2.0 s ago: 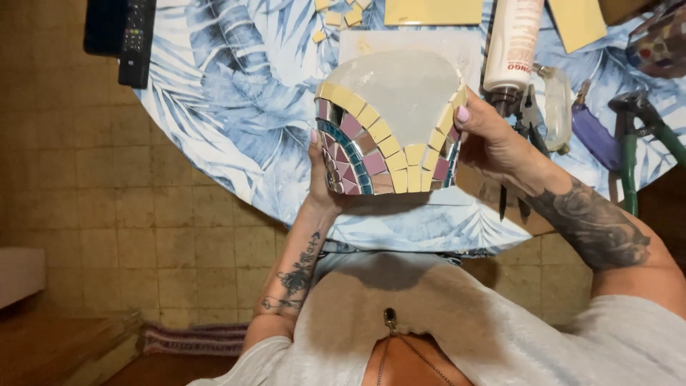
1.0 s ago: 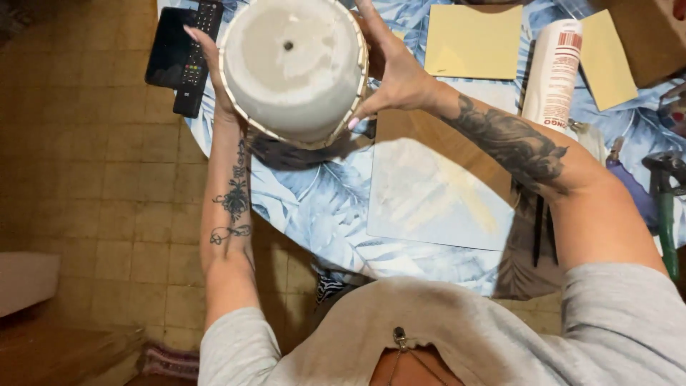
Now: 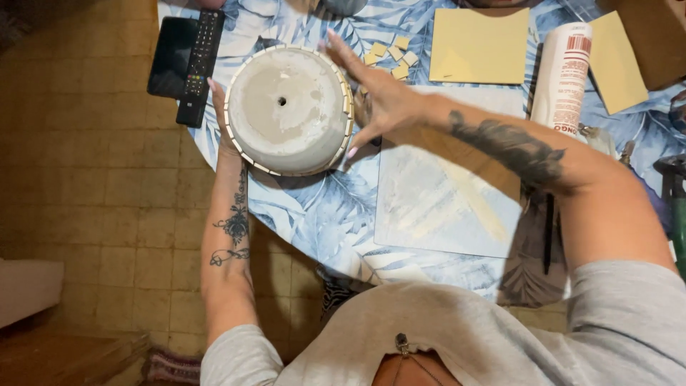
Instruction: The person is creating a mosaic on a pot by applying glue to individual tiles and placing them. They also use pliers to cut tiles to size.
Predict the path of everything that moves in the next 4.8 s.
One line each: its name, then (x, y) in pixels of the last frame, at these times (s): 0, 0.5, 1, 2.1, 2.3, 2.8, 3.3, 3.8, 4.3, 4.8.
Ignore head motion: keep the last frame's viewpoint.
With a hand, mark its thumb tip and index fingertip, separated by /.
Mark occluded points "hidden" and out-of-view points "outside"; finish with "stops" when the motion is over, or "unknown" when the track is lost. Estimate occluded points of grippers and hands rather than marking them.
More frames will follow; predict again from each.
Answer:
small square yellow tile: hidden (395, 72) (376, 63) (336, 178) (330, 184) (327, 180) (398, 204) (421, 192) (442, 181) (448, 175)
green-handled tile nippers: (677, 198) (677, 198) (677, 198) (677, 198) (677, 198) (677, 198) (677, 198) (677, 198) outside outside
left hand: (206, 81)/(263, 66) (184, 90)/(229, 59) (204, 171)/(205, 142) (284, 228)/(275, 208) (285, 229)/(279, 211) (282, 233)/(277, 217) (394, 216)/(400, 195) (454, 183)/(455, 193) (449, 186)/(454, 164) (448, 178)/(449, 175)
right hand: (351, 153)/(333, 33) (390, 62)/(397, 60) (376, 54)/(376, 50) (336, 181)/(355, 172) (332, 181)/(359, 182) (326, 179)/(352, 177) (404, 213)/(416, 192) (613, 221)/(663, 222) (660, 241)/outside outside

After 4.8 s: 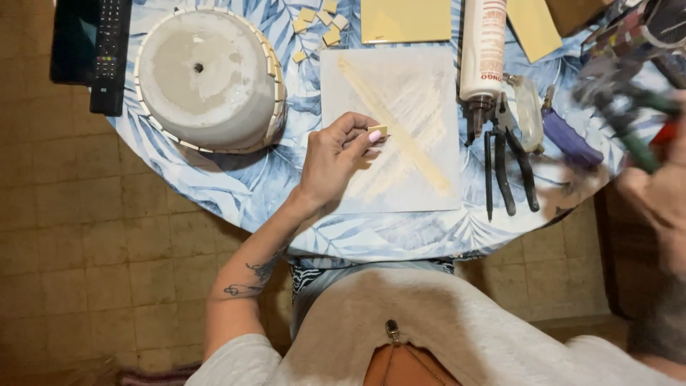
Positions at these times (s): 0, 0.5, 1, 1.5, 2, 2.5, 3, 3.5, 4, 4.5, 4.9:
small square yellow tile: (377, 131) (377, 140) (380, 143) (384, 143) (382, 142) (381, 141) (388, 145) (384, 135) (380, 131) (389, 126) (381, 86)
thin yellow tile sliver: hidden hidden hidden hidden hidden hidden hidden (400, 147) (396, 141) (401, 138) (403, 117)
green-handled tile nippers: (630, 120) (443, 135) (441, 136) (443, 137) (440, 137) (437, 141) (441, 146) (478, 127) (596, 104) (593, 118) (593, 118)
left hand: (377, 133)/(379, 131) (375, 139)/(376, 135) (381, 141)/(379, 137) (383, 141)/(381, 137) (380, 142)/(380, 137) (361, 126)/(390, 113) (374, 130)/(400, 116) (361, 114)/(399, 104) (363, 111)/(397, 99) (380, 111)/(408, 92) (379, 74)/(393, 53)
right hand: (634, 165)/(676, 91) (490, 152)/(468, 117) (485, 152)/(464, 117) (482, 149)/(465, 118) (479, 148)/(465, 127) (480, 161)/(488, 150) (482, 166)/(492, 155) (487, 156)/(483, 142) (570, 125)/(622, 109) (405, 142)/(406, 135) (393, 88)/(402, 88)

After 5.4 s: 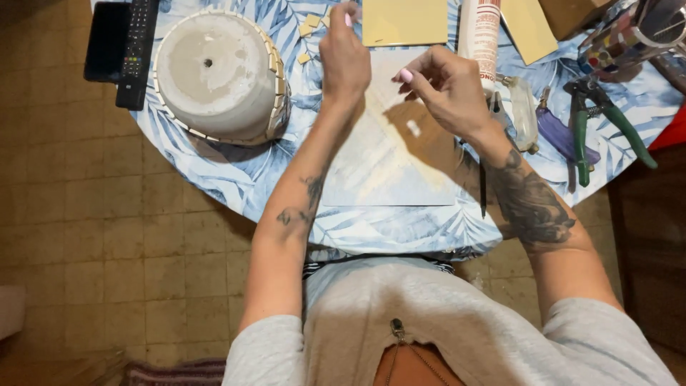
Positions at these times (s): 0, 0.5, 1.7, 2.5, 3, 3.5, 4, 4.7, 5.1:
thin yellow tile sliver: (399, 78) (406, 106) (392, 130) hidden hidden hidden (410, 169) (401, 158) (399, 159)
left hand: (346, 32)/(359, 18) (383, 116)/(401, 82) (394, 137)/(392, 120) (397, 213)/(391, 177) (404, 224)/(393, 176) (403, 229)/(393, 178) (400, 175)/(399, 146) (396, 161)/(393, 157) (400, 167)/(394, 147)
right hand: (401, 72)/(406, 77) (410, 101)/(409, 106) (396, 121)/(398, 142) (378, 135)/(390, 139) (428, 182)/(435, 187) (342, 88)/(356, 95) (415, 165)/(419, 178) (404, 145)/(412, 167) (398, 148)/(405, 167)

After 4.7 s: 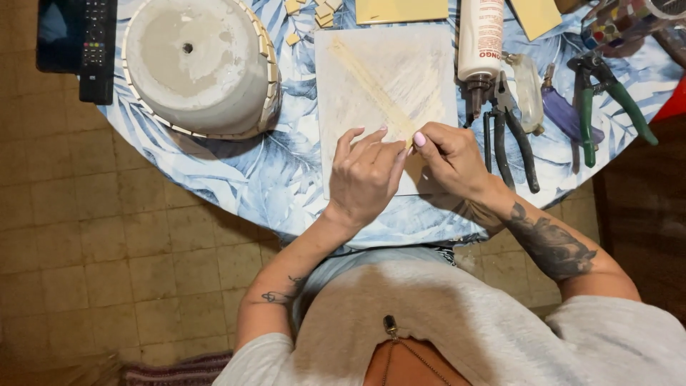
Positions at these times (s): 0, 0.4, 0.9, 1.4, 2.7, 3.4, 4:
left hand: (406, 151)/(403, 147) (412, 157)/(405, 136) (412, 161)/(406, 145) (406, 162)/(405, 149) (409, 206)/(401, 169) (416, 224)/(401, 167) (415, 226)/(401, 168)
right hand: (415, 133)/(423, 156) (410, 136)/(416, 156) (409, 145)/(418, 168) (408, 144)/(419, 164) (416, 153)/(423, 155) (424, 167)/(434, 170) (429, 174)/(439, 181)

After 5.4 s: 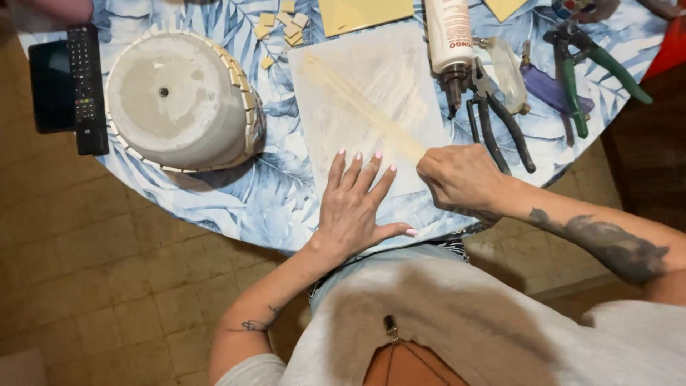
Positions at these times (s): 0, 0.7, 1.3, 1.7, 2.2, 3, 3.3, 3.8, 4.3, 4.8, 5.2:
thin yellow tile sliver: hidden hidden hidden (397, 156) (395, 157) (396, 163) (390, 169) (408, 153) (406, 150) (400, 149) hidden
left hand: (419, 233)/(395, 169) (418, 233)/(393, 169) (419, 230)/(392, 170) (396, 174)/(395, 135) (388, 170)/(394, 136) (393, 172)/(393, 157) (389, 174)/(390, 164) (401, 197)/(395, 174) (406, 200)/(395, 175) (405, 201)/(396, 176) (413, 215)/(395, 174)
right hand: (424, 174)/(434, 175) (423, 169)/(439, 171) (426, 175)/(439, 177) (402, 147)/(403, 169) (402, 148)/(399, 171) (403, 149)/(409, 183) (388, 158)/(404, 176) (411, 148)/(422, 150) (411, 144)/(421, 144) (401, 141)/(414, 153) (363, 115)/(371, 123)

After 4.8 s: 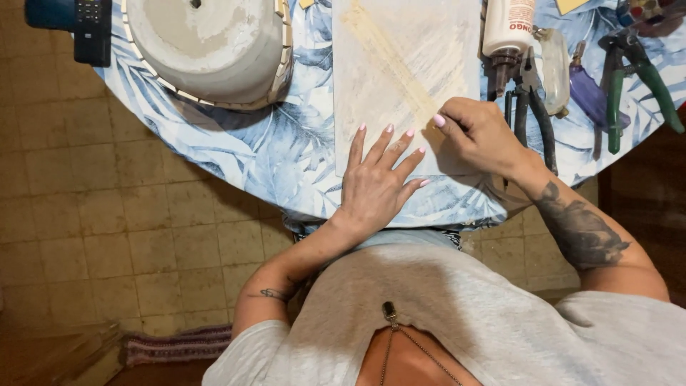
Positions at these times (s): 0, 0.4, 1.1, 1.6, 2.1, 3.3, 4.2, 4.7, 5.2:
thin yellow tile sliver: (432, 124) hidden hidden hidden hidden (452, 138) (441, 138) (434, 138) (419, 142)
left hand: (426, 180)/(423, 152) (433, 195)/(422, 150) (434, 196)/(422, 152) (435, 201)/(421, 152) (433, 201)/(422, 152) (435, 203)/(424, 152) (427, 204)/(419, 153) (428, 165)/(417, 122) (419, 156)/(426, 117)
right hand: (436, 116)/(446, 132) (399, 80)/(407, 91) (409, 88)/(415, 100) (463, 155)/(471, 157) (384, 86)/(395, 84) (457, 130)/(461, 147) (380, 60)/(402, 73) (442, 133)/(440, 147) (422, 127)/(424, 146)

